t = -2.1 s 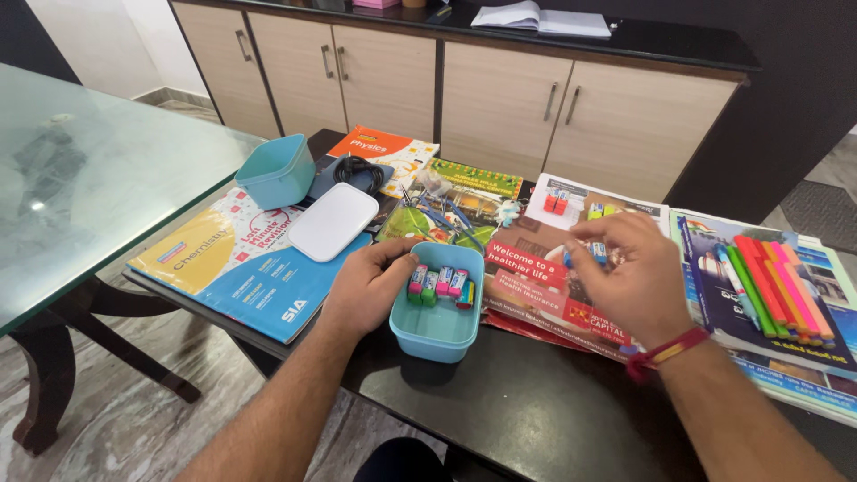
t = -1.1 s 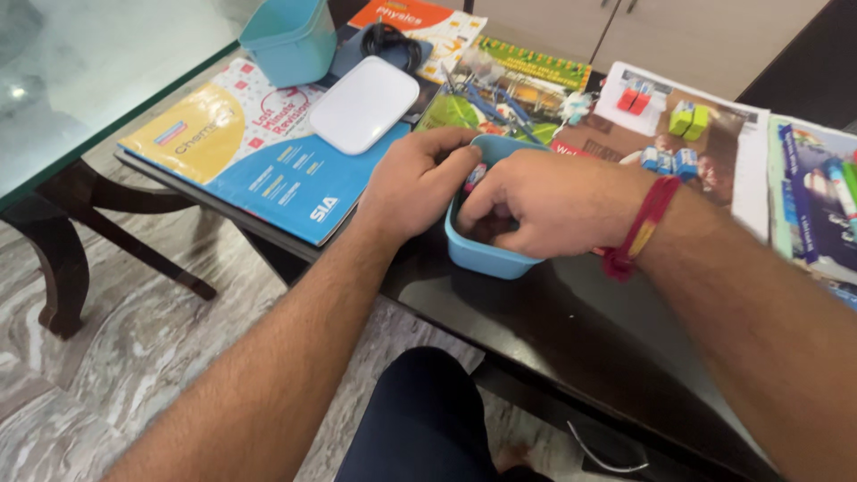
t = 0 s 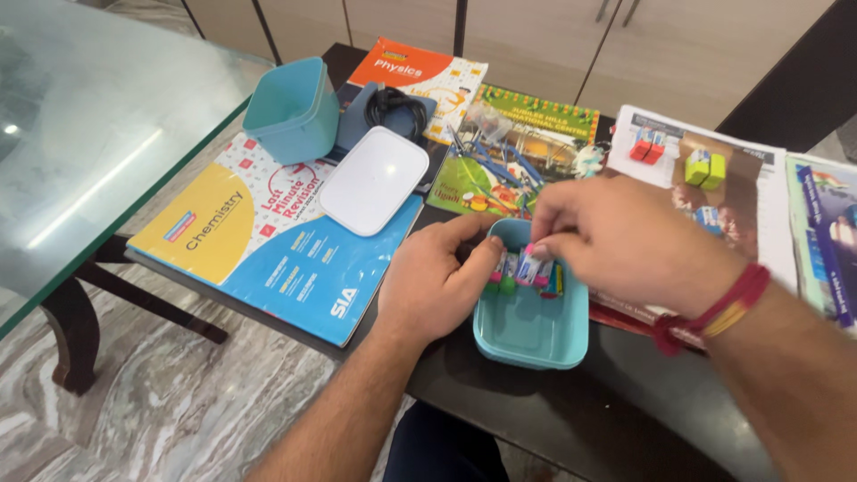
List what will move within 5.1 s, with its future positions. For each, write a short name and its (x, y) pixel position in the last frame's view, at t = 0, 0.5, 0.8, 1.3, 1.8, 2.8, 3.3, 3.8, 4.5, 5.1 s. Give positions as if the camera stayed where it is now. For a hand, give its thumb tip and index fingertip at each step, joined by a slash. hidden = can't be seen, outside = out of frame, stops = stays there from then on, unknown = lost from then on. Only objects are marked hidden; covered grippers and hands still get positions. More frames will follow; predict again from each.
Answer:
teal plastic container: (532, 301) (532, 301) (532, 301) (532, 301) (516, 299) (616, 338) (643, 346) (633, 355) (628, 361) (637, 366)
pink eraser: (530, 265) (514, 267) (508, 268) (593, 366) stops
bunch of blue erasers: (710, 220) (710, 220) (710, 220) (704, 227) (698, 234) (726, 249) (699, 311) (640, 336) (632, 343) (661, 367)
left hand: (498, 246)/(494, 224) (491, 246)/(490, 225) (492, 247)/(491, 222) (496, 245)/(495, 231) (455, 227)/(480, 214) (548, 289)/(536, 289) (570, 310)/(550, 285) (571, 315)/(558, 291) stops
right hand: (540, 246)/(544, 240) (513, 251)/(513, 248) (509, 289)/(509, 253) (603, 241)/(614, 209) (687, 240)/(671, 207) (703, 259)/(693, 226) (697, 336)/(655, 307) (631, 365)/(607, 313) (614, 374)/(584, 309) (653, 399)/(619, 356)

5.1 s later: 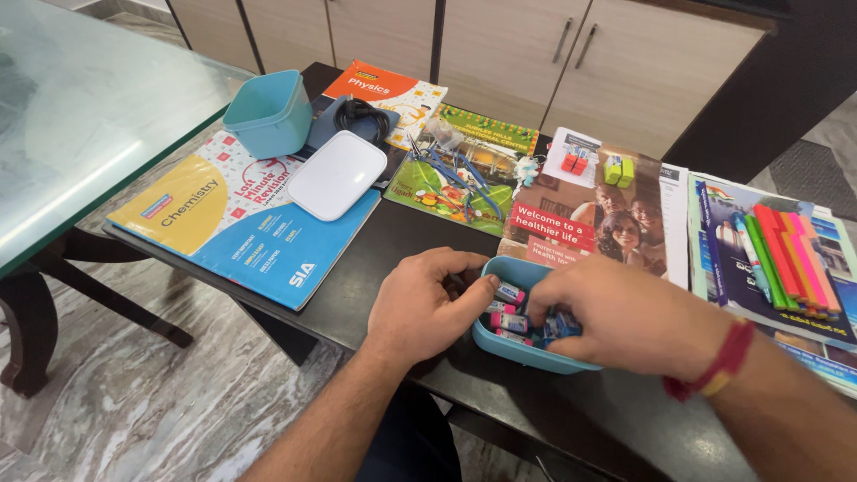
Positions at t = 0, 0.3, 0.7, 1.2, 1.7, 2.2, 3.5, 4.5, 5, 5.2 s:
bunch of blue erasers: (560, 325) (539, 315) (538, 320) (522, 296) (511, 302) (507, 296) (501, 294) (496, 291) (496, 292) (528, 220)
left hand: (492, 282)/(484, 268) (489, 282)/(484, 268) (489, 281)/(485, 268) (484, 278)/(484, 266) (481, 273)/(485, 266) (480, 274)/(485, 267) (483, 273)/(484, 268) (483, 271)/(485, 263) (480, 271)/(485, 265) (471, 268)/(476, 266)
right hand: (553, 352)/(530, 321) (526, 346)/(521, 313) (531, 344)/(508, 316) (526, 328)/(488, 277) (524, 324)/(481, 271) (516, 322)/(489, 274) (530, 284)/(519, 259) (518, 295)/(514, 279) (522, 302)/(515, 280) (559, 280)/(555, 262)

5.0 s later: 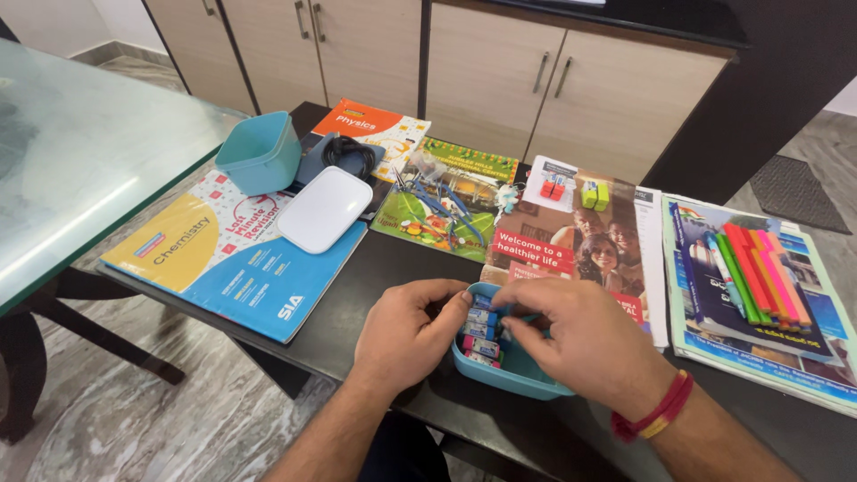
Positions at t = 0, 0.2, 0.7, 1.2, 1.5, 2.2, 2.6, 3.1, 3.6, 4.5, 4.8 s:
teal plastic container: (516, 343) (514, 336) (506, 318) (536, 265) (542, 269) (539, 268) (536, 280) (539, 281) (536, 284) (540, 285) (535, 291)
bunch of blue erasers: (482, 316) (508, 254) stops
lime green eraser: (589, 195) (589, 195) (589, 195) (589, 195) (589, 195) (585, 196) (593, 198) (603, 260) (611, 252) (544, 286) (533, 296)
left hand: (465, 297)/(470, 291) (456, 294)/(462, 292) (445, 286)/(446, 282) (477, 228)/(473, 229) (506, 217)/(497, 229) (533, 206)/(528, 207) (534, 224)/(521, 225) (531, 233)/(519, 229) (524, 240)/(517, 239) stops
right hand: (505, 326)/(498, 304) (540, 303)/(535, 286) (582, 287)/(579, 279) (613, 277)/(608, 262) (631, 273)/(626, 254) (577, 210)/(570, 186) (594, 207)/(581, 182) (598, 271)/(577, 244) (600, 271)/(604, 214) (554, 291)/(549, 283) (548, 289)/(538, 276)

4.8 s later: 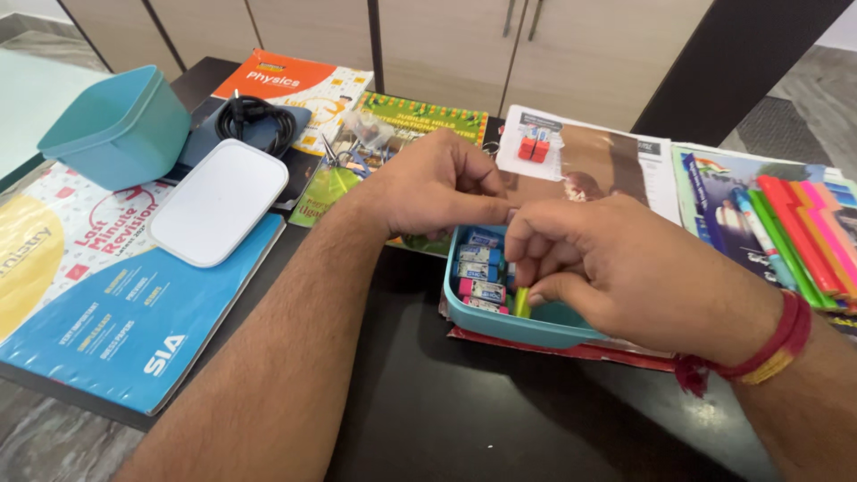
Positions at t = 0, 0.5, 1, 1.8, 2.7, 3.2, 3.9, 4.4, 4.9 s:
lime green eraser: hidden hidden (595, 223) (600, 196) (525, 275) (510, 273) (517, 272) stops
lime green eraser: hidden hidden hidden hidden hidden hidden (590, 228) (571, 210) (529, 308)
right hand: (543, 290)/(527, 272) (526, 297)/(505, 264) (635, 201)/(631, 189) (606, 223)/(620, 192) (557, 287)/(557, 272) (584, 288)/(533, 299) (622, 255)/(596, 212) (580, 241)/(567, 209) (537, 321)/(533, 312)

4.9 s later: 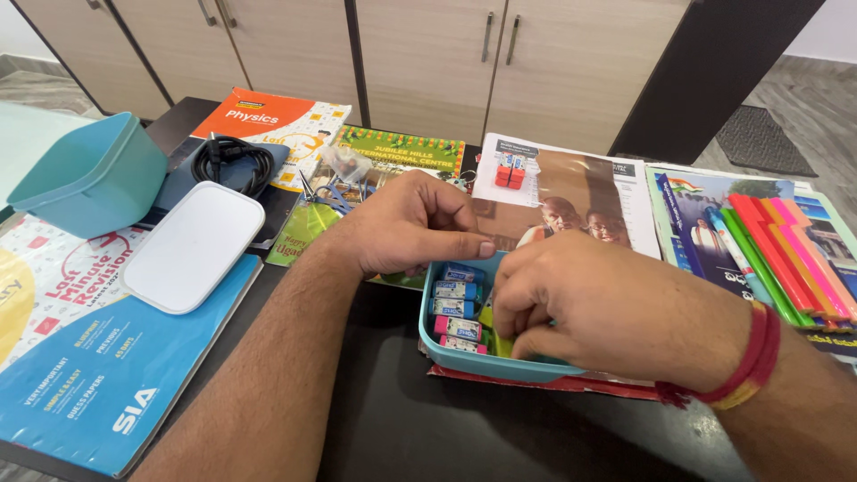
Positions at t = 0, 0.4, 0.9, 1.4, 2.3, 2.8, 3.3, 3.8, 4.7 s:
lime green eraser: (583, 269) (583, 269) (583, 269) (583, 269) (500, 298) stops
bunch of orange erasers: (510, 173) (510, 173) (510, 173) (510, 173) (510, 173) (510, 173) (510, 173) (513, 177) (609, 266)
left hand: (488, 251)/(465, 257) (488, 251)/(467, 256) (489, 253)/(466, 257) (487, 253)/(466, 258) (487, 254)/(467, 259) (484, 253)/(466, 259) (477, 264)/(482, 260) (477, 263)/(480, 259) (481, 257)/(475, 257)
right hand: (512, 356)/(508, 346) (513, 346)/(513, 332) (509, 341)/(510, 336) (600, 276)/(597, 237) (496, 323)/(507, 291) (507, 323)/(487, 278) (572, 232)/(569, 223) (513, 190)/(508, 150) (595, 294)/(570, 213)

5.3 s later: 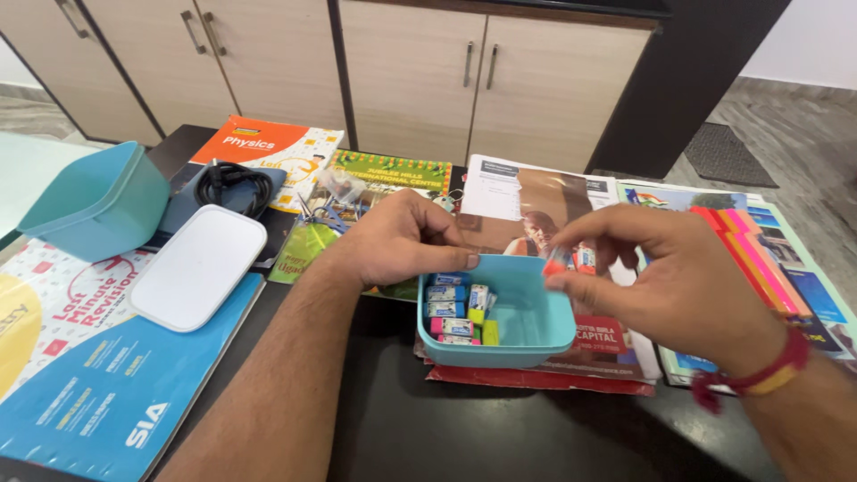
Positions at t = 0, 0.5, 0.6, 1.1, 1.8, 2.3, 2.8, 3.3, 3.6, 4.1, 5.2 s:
orange eraser: (556, 264) (511, 316) (503, 325) (499, 316) (496, 306) (504, 306) (512, 306) stops
orange eraser: hidden hidden hidden hidden hidden hidden (574, 234) (587, 227) (507, 287) (507, 298) (513, 296)
right hand: (547, 282)/(553, 246) (499, 312)/(514, 290) (522, 309)/(520, 288) (530, 317)/(516, 311) (518, 319)/(501, 316) (525, 309)/(496, 315) (585, 233)/(572, 228) (568, 247)/(571, 215) (515, 299)/(519, 296) (527, 320)/(514, 300) (538, 276)/(530, 268)

